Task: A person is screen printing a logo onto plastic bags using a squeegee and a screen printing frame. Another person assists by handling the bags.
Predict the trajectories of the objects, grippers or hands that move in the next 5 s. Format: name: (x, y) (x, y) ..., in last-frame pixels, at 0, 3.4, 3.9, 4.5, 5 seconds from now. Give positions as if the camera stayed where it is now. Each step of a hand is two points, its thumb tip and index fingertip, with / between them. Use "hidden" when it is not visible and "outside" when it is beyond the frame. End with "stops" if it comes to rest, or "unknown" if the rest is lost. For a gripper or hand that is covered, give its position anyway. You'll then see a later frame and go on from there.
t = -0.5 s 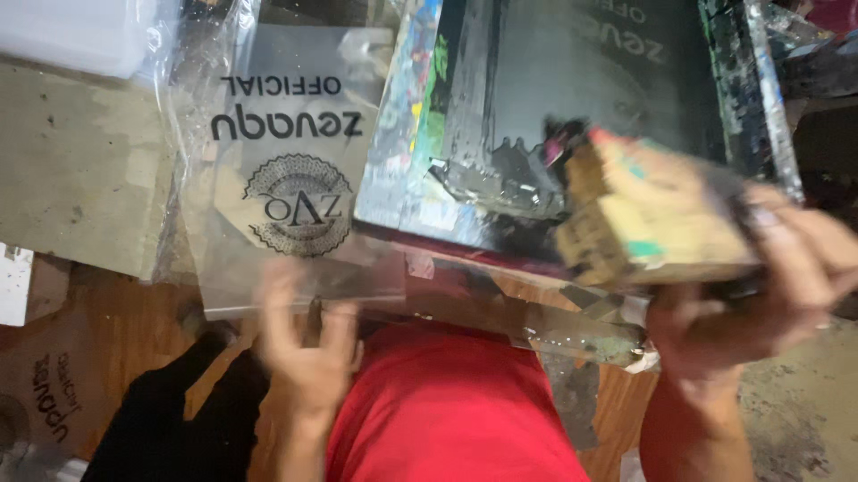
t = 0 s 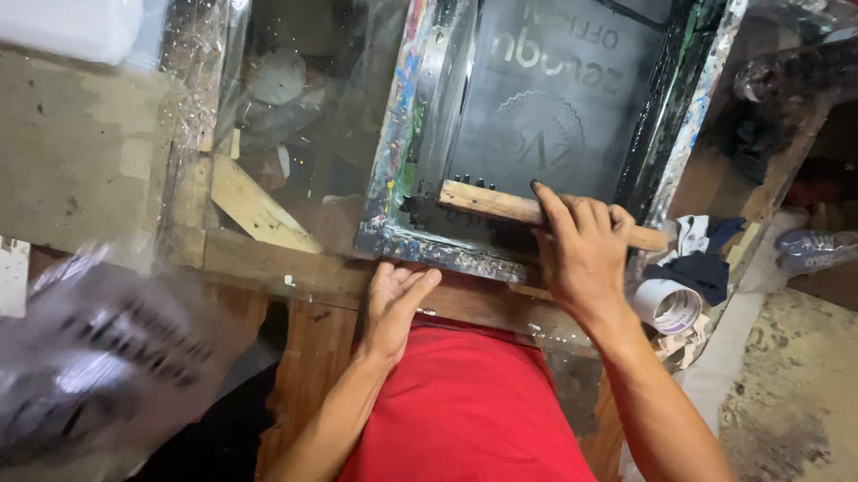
wooden squeegee: (550, 217) hidden hidden (787, 140) (626, 206)
paint-stained screen printing frame: (550, 114) hidden hidden (600, 111) (569, 112)
clear plastic bag with logo: hidden (517, 162) (508, 164) (243, 156) (245, 162)
left hand: (432, 285)/(414, 275) (447, 227)/(445, 194) (396, 227)/(386, 203) (152, 307)/(108, 299) (462, 328)/(432, 301)

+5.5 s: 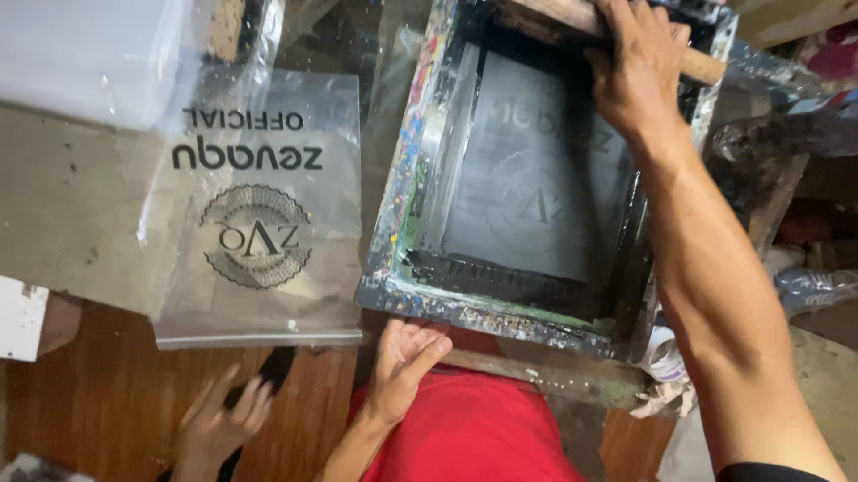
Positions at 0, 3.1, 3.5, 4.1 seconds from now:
wooden squeegee: (610, 29) hidden hidden (618, 167)
paint-stained screen printing frame: (550, 167) hidden (589, 171) (545, 161)
clear plastic bag with logo: hidden (471, 212) (312, 209) hidden
left hand: (445, 351)/(417, 346) (343, 275)/(339, 275) (213, 316)/(136, 319) (442, 359)/(408, 356)

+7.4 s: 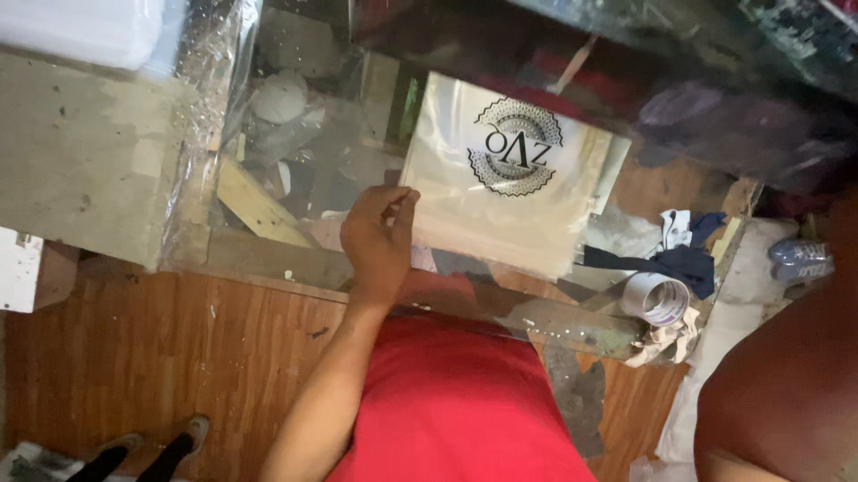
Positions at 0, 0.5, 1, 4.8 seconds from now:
clear plastic bag with logo: (509, 158) (422, 187) (187, 122) (187, 122)
left hand: (417, 200)/(412, 200) (280, 209)/(262, 209) (126, 273)/(64, 280) outside

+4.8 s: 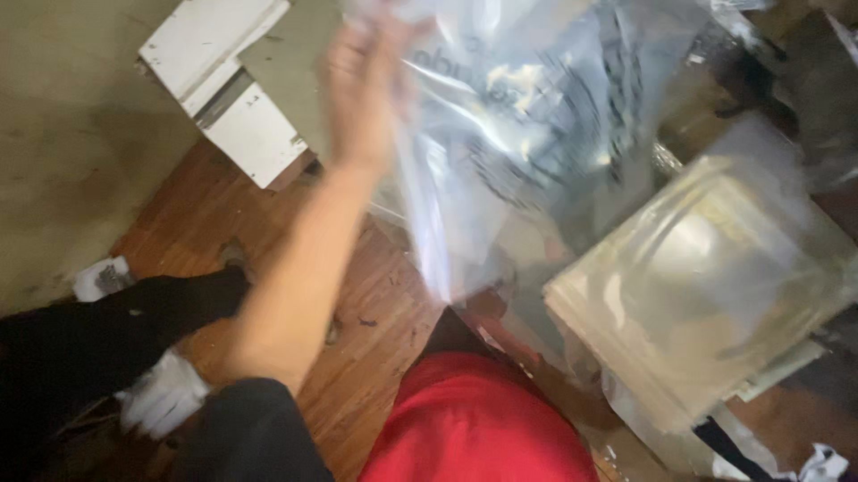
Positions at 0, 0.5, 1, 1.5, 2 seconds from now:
wooden squeegee: hidden hidden hidden (835, 346) outside
clear plastic bag with logo: (530, 114) (278, 55) (263, 88) stops
left hand: (394, 32)/(396, 27) (142, 101)/(140, 82) (211, 171)/(184, 158) (582, 369)/(557, 346) (574, 359)/(544, 347)

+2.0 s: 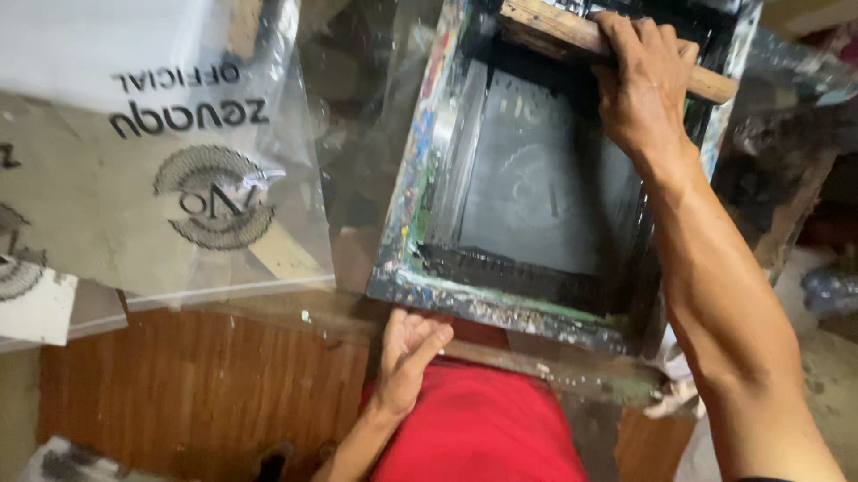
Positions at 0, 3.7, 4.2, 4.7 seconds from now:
wooden squeegee: (617, 51) hidden hidden (793, 189)
paint-stained screen printing frame: (563, 161) hidden hidden (580, 181)
clear plastic bag with logo: hidden (522, 210) (277, 181) (264, 197)
left hand: (446, 338)/(418, 341) (441, 265)/(441, 245) (177, 300)/(141, 285) (280, 333)/(204, 331)

